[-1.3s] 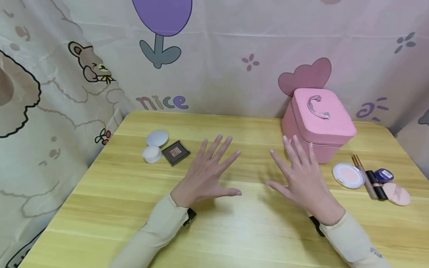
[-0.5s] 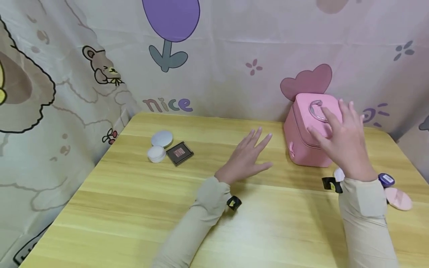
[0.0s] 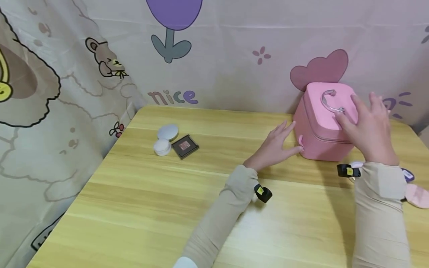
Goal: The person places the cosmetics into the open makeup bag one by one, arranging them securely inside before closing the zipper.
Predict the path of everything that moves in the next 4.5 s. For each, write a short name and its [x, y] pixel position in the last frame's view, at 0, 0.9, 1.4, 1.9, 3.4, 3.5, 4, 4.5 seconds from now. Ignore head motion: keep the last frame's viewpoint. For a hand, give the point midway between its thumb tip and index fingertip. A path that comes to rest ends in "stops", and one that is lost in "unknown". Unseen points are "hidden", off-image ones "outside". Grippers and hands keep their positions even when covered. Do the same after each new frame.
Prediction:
pink makeup bag: [328, 121] [330, 122] [331, 121] [329, 123] [297, 131] [295, 131] [284, 133] [268, 137]
left hand: [298, 134] [310, 127] [312, 125] [308, 128] [270, 134] [269, 134] [256, 134] [239, 140]

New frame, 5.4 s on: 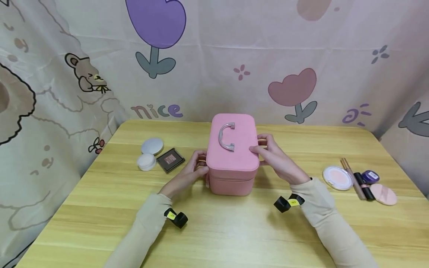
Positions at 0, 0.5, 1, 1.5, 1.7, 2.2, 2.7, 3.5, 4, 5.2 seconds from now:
left hand: [205, 161] [205, 151] stops
right hand: [250, 143] [254, 135] [218, 154] [210, 163] [210, 164] [212, 163] [211, 160] [226, 147] [254, 138] [308, 154]

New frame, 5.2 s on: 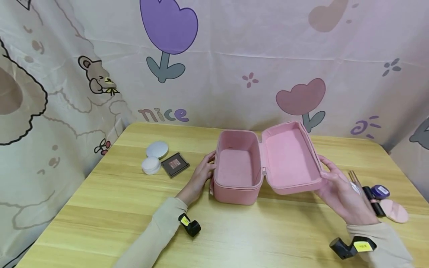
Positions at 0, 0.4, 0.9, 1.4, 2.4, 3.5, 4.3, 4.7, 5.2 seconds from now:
dark square makeup palette: [175, 165] [175, 165] [175, 165] [175, 165] [175, 165] [182, 161] [187, 160] [193, 163] [212, 164]
left hand: [212, 158] [212, 158] [212, 158] [189, 148] [166, 151] [177, 162] [182, 160] [187, 164] [206, 164]

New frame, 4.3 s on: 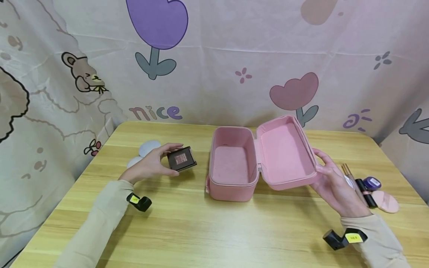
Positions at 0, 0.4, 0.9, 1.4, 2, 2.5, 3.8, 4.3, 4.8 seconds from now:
dark square makeup palette: [181, 159] [187, 162] [207, 163] [221, 160] [235, 163] [237, 177] stops
left hand: [175, 159] [181, 163] [200, 163] [216, 159] [231, 162] [236, 162] [221, 147] [200, 134] [176, 132]

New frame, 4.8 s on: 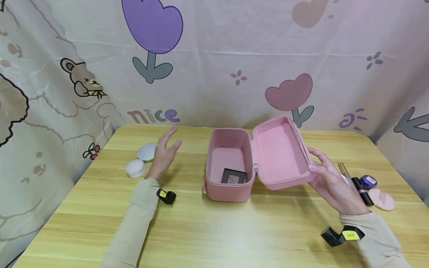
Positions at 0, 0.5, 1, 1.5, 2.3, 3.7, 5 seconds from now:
round silver-white compact: [147, 152] [147, 152] [147, 152] [151, 150] [150, 150] [159, 152] [178, 151]
small white powder jar: [135, 168] [133, 168] [128, 169] [123, 169] stops
left hand: [173, 134] [160, 138] [153, 140] [151, 145] [146, 148] [155, 153] [174, 153]

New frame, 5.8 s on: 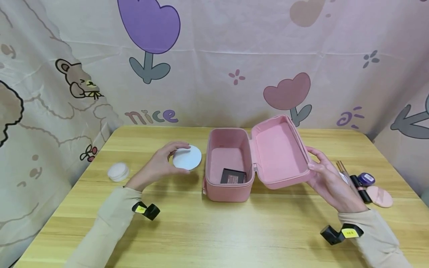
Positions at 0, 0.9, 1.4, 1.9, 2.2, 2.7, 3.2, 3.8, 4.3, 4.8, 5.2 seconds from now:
round silver-white compact: [187, 158] [204, 162] [221, 161] [233, 164] [236, 165] [237, 165] [237, 166] [234, 178] stops
left hand: [184, 161] [202, 165] [219, 164] [232, 167] [235, 169] [236, 168] [236, 170] [239, 171] [240, 168] [241, 171] [212, 143]

